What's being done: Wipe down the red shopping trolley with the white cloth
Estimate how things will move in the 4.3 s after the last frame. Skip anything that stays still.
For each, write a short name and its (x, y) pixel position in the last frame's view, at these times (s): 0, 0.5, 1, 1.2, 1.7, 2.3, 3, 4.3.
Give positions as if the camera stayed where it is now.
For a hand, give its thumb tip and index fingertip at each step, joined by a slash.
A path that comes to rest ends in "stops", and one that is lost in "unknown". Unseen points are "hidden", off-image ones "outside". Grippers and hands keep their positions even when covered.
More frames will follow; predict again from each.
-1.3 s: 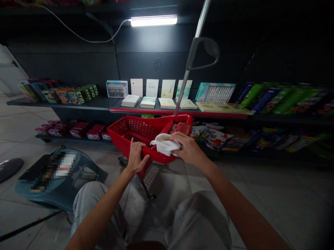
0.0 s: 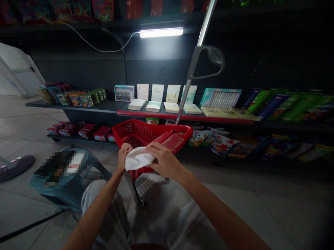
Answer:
red shopping trolley: (150, 139) (150, 142) (150, 140) (150, 142) (150, 143) (150, 144) (148, 147) (143, 153)
white cloth: (138, 158) (175, 135) (160, 144) (164, 142) (174, 130) (161, 134) (160, 137) (157, 137)
left hand: (130, 149)/(131, 154) (134, 148)/(136, 153) (137, 148)/(138, 153) (139, 148)/(140, 154) (136, 150)/(137, 155) (131, 150)/(133, 155) (129, 151)/(130, 156) (129, 164)/(131, 172)
right hand: (150, 161)/(142, 156) (178, 141)/(175, 134) (168, 148)/(164, 142) (171, 145)/(167, 140) (175, 133)/(176, 131) (164, 135)/(166, 134) (163, 138)/(164, 137) (162, 143)/(160, 138)

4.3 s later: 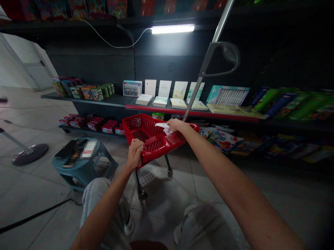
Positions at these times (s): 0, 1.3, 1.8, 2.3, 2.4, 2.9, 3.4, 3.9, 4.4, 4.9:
red shopping trolley: (153, 138) (152, 137) (152, 139) (154, 136) (154, 135) (153, 140) (151, 141) (148, 141) (152, 143) (156, 147)
white cloth: (164, 128) (164, 134) (185, 130) (138, 148) (141, 147) (181, 133) (170, 138) (178, 139) (179, 144) (155, 141)
left hand: (142, 146)/(143, 153) (136, 146)/(138, 153) (134, 146)/(136, 153) (133, 147)/(135, 150) (133, 147)/(135, 152) (134, 146)/(137, 153) (126, 146)/(128, 152) (118, 145)/(119, 152) (136, 150)/(138, 151) (145, 147)/(141, 147)
right hand: (169, 133)/(167, 129) (166, 138)/(165, 131) (183, 133)/(183, 125) (144, 155)/(143, 147) (150, 154)/(146, 147) (178, 138)/(181, 135) (171, 141)/(172, 137) (177, 139)/(178, 136) (178, 143)/(180, 141) (162, 147)/(159, 143)

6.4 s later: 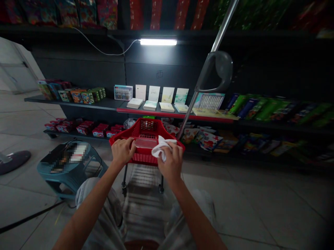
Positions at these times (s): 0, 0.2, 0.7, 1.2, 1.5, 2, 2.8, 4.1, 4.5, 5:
red shopping trolley: (146, 142) (148, 139) (146, 141) (149, 140) (152, 142) (157, 143) (157, 143) (153, 143) stops
white cloth: (162, 148) (144, 146) (163, 148) (136, 149) (128, 152) (130, 148) (155, 141) (140, 137) (132, 136) (132, 108)
left hand: (133, 142)/(132, 142) (131, 141)/(130, 140) (124, 140)/(125, 138) (117, 134)/(121, 134) (125, 138)/(120, 130) (124, 136)/(128, 133) (117, 130)/(123, 128) (119, 137)/(125, 141) (119, 137)/(124, 141) (119, 140)/(125, 142)
right hand: (161, 152)/(159, 149) (144, 151)/(143, 148) (165, 149)/(163, 145) (137, 154)/(136, 147) (131, 156)/(128, 150) (132, 151)/(129, 145) (156, 145)/(160, 137) (144, 139)/(142, 137) (130, 141)/(138, 129) (129, 111)/(132, 102)

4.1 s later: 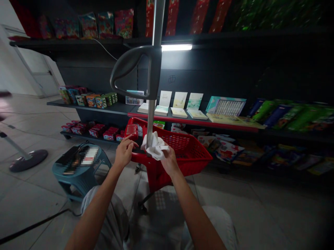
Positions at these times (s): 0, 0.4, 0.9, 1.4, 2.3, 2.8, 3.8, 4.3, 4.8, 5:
red shopping trolley: (168, 153) (168, 152) (166, 152) (169, 153) (170, 152) (168, 150) (168, 150) (164, 149) stops
white cloth: (154, 146) (146, 144) (148, 115) (144, 145) (143, 142) (149, 159) (160, 154) (177, 166) (166, 162) (157, 157)
left hand: (132, 143)/(138, 148) (132, 144)/(137, 148) (132, 147)/(138, 149) (130, 148)/(135, 149) (128, 147)/(132, 148) (127, 145)/(133, 145) (158, 160)/(159, 155) (155, 155)/(150, 155) stops
right hand: (160, 148)/(156, 145) (144, 150)/(152, 136) (146, 119)/(149, 108) (146, 148)/(146, 138) (144, 144)/(144, 137) (154, 162)/(150, 155) (157, 165)/(154, 153) (183, 169)/(175, 160) (167, 165)/(165, 155) (156, 163)/(154, 150)

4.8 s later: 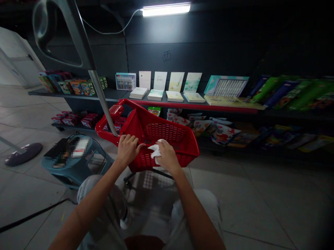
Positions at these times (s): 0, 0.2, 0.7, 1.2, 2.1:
white cloth: (156, 151) (146, 146) (174, 154) (185, 153) (159, 146)
right hand: (157, 153)/(156, 144) (146, 153)/(143, 139) (179, 156)/(173, 146) (191, 159)/(186, 146) (166, 155)/(158, 140)

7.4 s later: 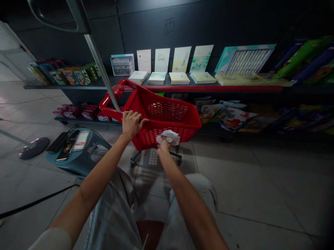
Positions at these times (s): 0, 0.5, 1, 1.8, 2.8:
red shopping trolley: (156, 118) (154, 118) (154, 120) (153, 119) (143, 119)
white cloth: (169, 138) (146, 144) (185, 136) (155, 125) (158, 133)
left hand: (146, 119)/(142, 120) (146, 121)/(141, 122) (145, 121)/(141, 122) (141, 121)/(140, 124) (150, 134)/(141, 123)
right hand: (162, 135)/(166, 134) (139, 144)/(143, 142) (184, 133)/(189, 132) (165, 131)/(161, 125) (166, 138)/(163, 135)

